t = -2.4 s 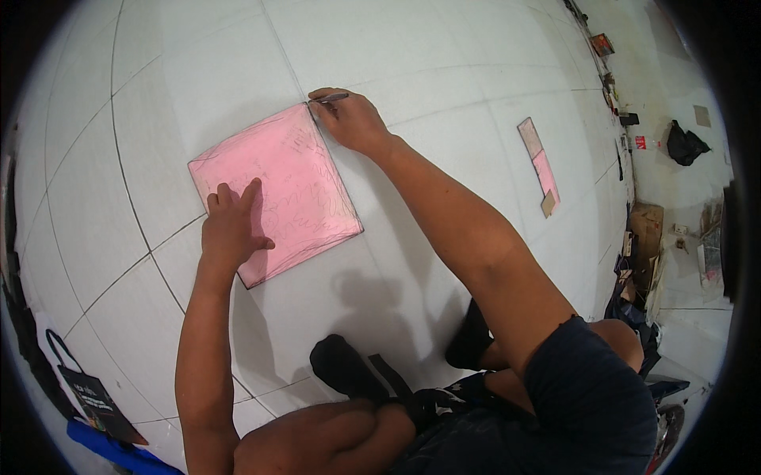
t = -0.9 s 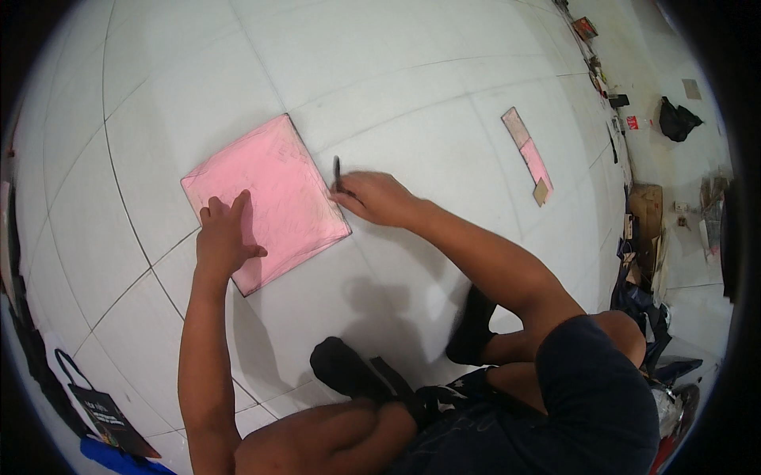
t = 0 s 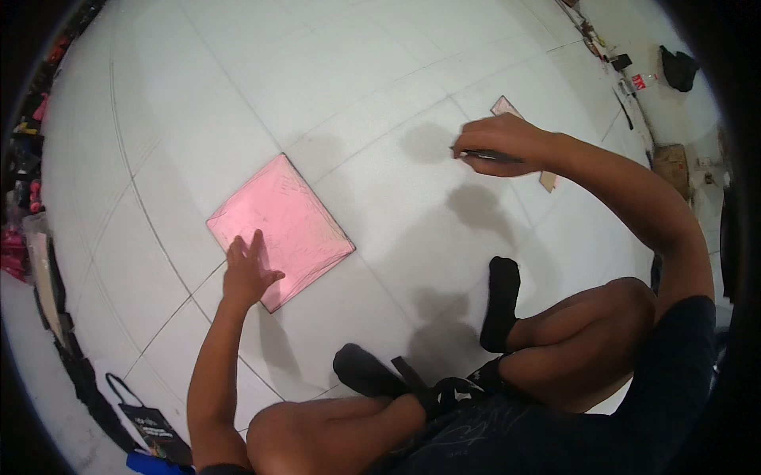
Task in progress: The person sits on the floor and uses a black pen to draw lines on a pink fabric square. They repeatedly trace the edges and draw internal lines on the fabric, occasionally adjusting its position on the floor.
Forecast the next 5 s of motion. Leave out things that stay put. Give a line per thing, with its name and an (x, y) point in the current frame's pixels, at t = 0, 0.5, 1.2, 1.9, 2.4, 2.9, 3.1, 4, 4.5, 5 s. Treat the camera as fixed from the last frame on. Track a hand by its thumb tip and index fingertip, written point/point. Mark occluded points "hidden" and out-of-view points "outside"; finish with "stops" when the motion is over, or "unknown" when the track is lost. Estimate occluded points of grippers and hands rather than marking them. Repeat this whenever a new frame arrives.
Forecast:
pink square template: (282, 230) (323, 200) (377, 168) (387, 168) (387, 168) (387, 168) (387, 168) (387, 168) (380, 166) (371, 168)
black pen: (487, 154) (405, 204) (420, 172) (507, 157) (507, 15) (529, 74) (536, 81) (532, 83) (454, 169) (425, 232)
left hand: (277, 282)/(254, 234) (357, 241)/(309, 219) (260, 280)/(240, 256) (274, 220)/(255, 198) (207, 159)/(190, 137) (214, 160)/(201, 136) (218, 118)/(203, 92) (250, 140)/(228, 120) (365, 208)/(327, 175) (343, 205)/(310, 169)
right hand: (464, 160)/(457, 155) (402, 211)/(398, 206) (419, 184)/(412, 168) (502, 168)/(500, 157) (486, 10)/(495, 15) (514, 76)/(525, 77) (523, 83)/(533, 86) (519, 88)/(529, 87) (440, 179)/(442, 161) (406, 234)/(411, 213)

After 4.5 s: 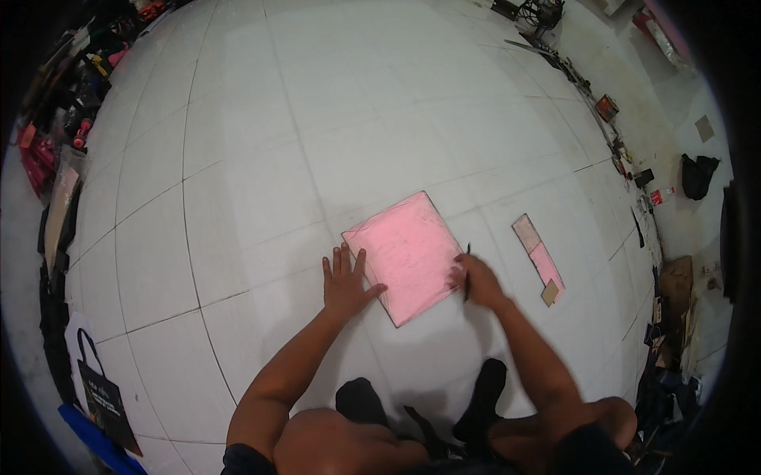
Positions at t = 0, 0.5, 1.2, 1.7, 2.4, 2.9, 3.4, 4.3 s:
black pen: (467, 272) (429, 322) (428, 323) (429, 320) (426, 323) (424, 321) (423, 321) (398, 325)
left hand: (383, 289)/(358, 251) (364, 281)/(345, 241) (356, 283)/(340, 240) (361, 292)/(342, 238) stops
right hand: (453, 279)/(458, 264) (411, 320)/(421, 303) (413, 319)/(419, 305) (414, 317)/(422, 301) (412, 319)/(420, 304) (411, 319)/(419, 304) (411, 319)/(418, 305) (379, 325)/(379, 321)

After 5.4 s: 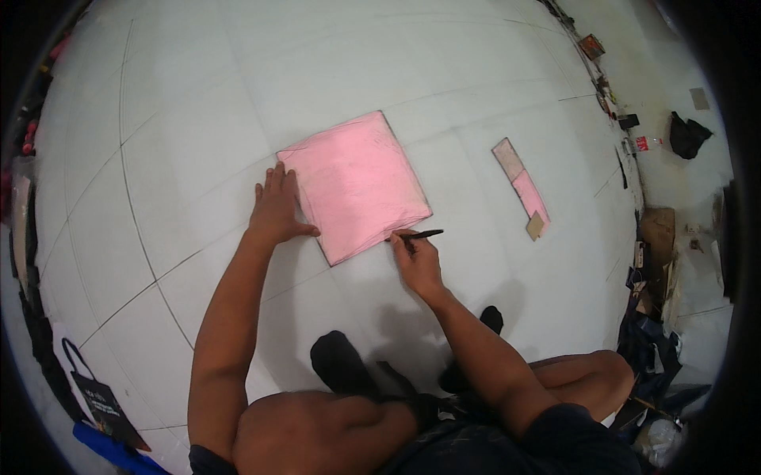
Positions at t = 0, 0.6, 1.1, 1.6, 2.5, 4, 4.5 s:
black pen: (416, 235) (460, 214) (383, 250) (417, 158) (414, 145) (441, 188) (386, 96)
right hand: (392, 239)/(394, 238) (441, 213)/(439, 214) (385, 253)/(384, 239) (394, 161)/(395, 157) (404, 148)/(404, 140) (430, 199)/(436, 198) (383, 109)/(390, 112)

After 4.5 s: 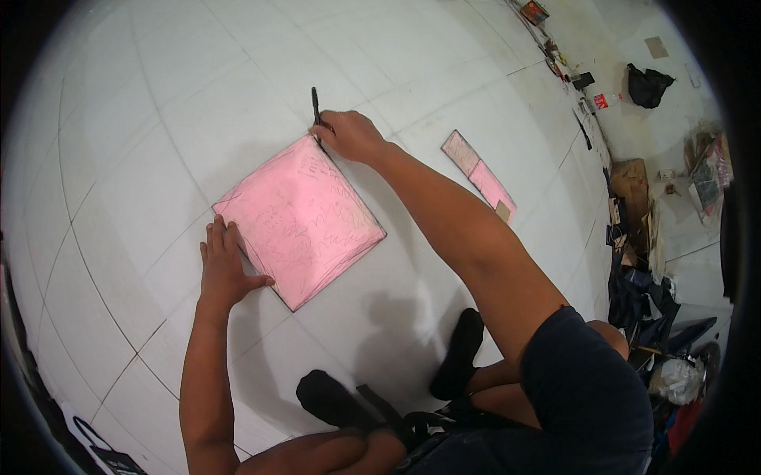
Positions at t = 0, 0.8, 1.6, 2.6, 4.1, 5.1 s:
pink square template: (301, 221) (301, 221) (301, 221) (280, 233) (381, 160) (380, 160)
black pen: (316, 113) (473, 144) (485, 124) (453, 164) (424, 203) (425, 203)
left hand: (269, 285)/(229, 224) (269, 282)/(230, 221) (224, 261)/(208, 215) (288, 281)/(239, 280) (335, 192)/(306, 158) (348, 209)/(305, 156)
right hand: (315, 129)/(325, 129) (458, 150)/(459, 142) (474, 130)/(480, 119) (439, 161)/(446, 146) (407, 206)/(413, 188) (408, 206)/(413, 190)

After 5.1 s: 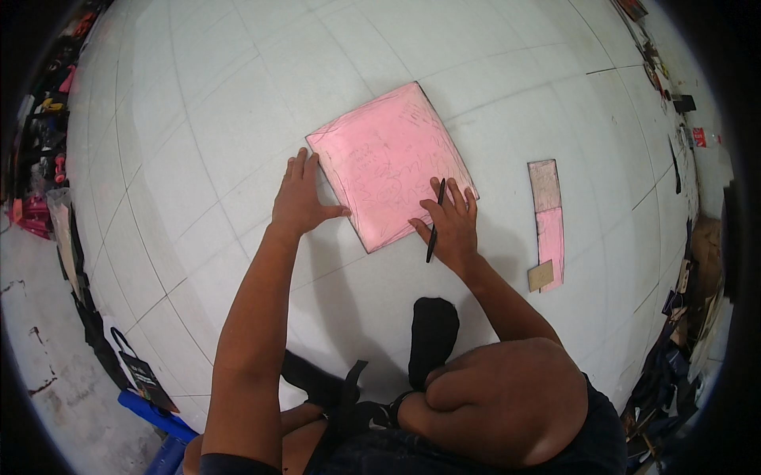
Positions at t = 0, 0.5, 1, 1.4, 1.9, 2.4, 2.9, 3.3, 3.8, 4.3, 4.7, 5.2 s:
black pen: (435, 221) (428, 223) (431, 222) (434, 222) (443, 211) (450, 83) (439, 100) (495, 209) (499, 208) (427, 85) (454, 116) (398, 254)
left hand: (347, 214)/(312, 155) (339, 218)/(312, 158) (344, 217)/(315, 157) (346, 217)/(317, 156) (343, 216)/(330, 152) (344, 220)/(333, 153) (343, 220)/(333, 152) (341, 218)/(330, 150) (338, 218)/(329, 151) (338, 220)/(327, 152) (339, 218)/(328, 152) (343, 216)/(333, 150)
right hand: (415, 220)/(426, 203) (410, 223)/(420, 207) (412, 222)/(423, 207) (413, 221)/(425, 206) (428, 205)/(436, 186) (429, 84)/(430, 81) (427, 97)/(426, 89) (480, 197)/(478, 188) (483, 206)/(483, 199) (429, 110)/(438, 112) (420, 122)/(419, 126) (380, 258)/(378, 253)

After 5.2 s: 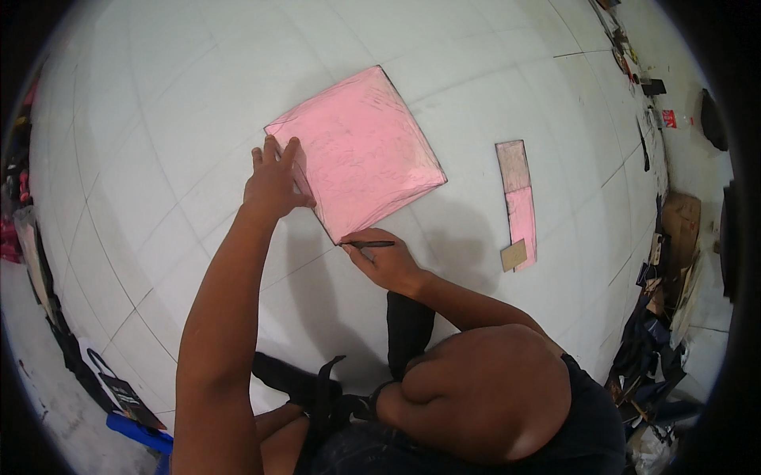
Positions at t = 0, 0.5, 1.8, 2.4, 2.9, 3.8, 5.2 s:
pink square template: (356, 154) (356, 154) (356, 154) (372, 129) (424, 103) (424, 103) (452, 106)
black pen: (367, 243) (409, 214) (345, 275) (374, 205) (503, 223) (531, 238) (476, 168)
stack of narrow pink pattern strips with brown tab: (517, 203) (517, 203) (517, 203) (517, 203) (512, 189) (547, 200) (569, 198)
left hand: (308, 208)/(294, 139) (306, 208)/(292, 139) (300, 208)/(287, 140) (302, 209)/(269, 174) (364, 201)/(331, 173) (342, 187)/(319, 161) (405, 130)/(382, 85)
right hand: (349, 249)/(347, 244) (388, 221)/(391, 219) (335, 264)/(327, 251) (354, 206)/(361, 174) (495, 208)/(507, 191) (531, 228)/(542, 220) (462, 159)/(473, 142)

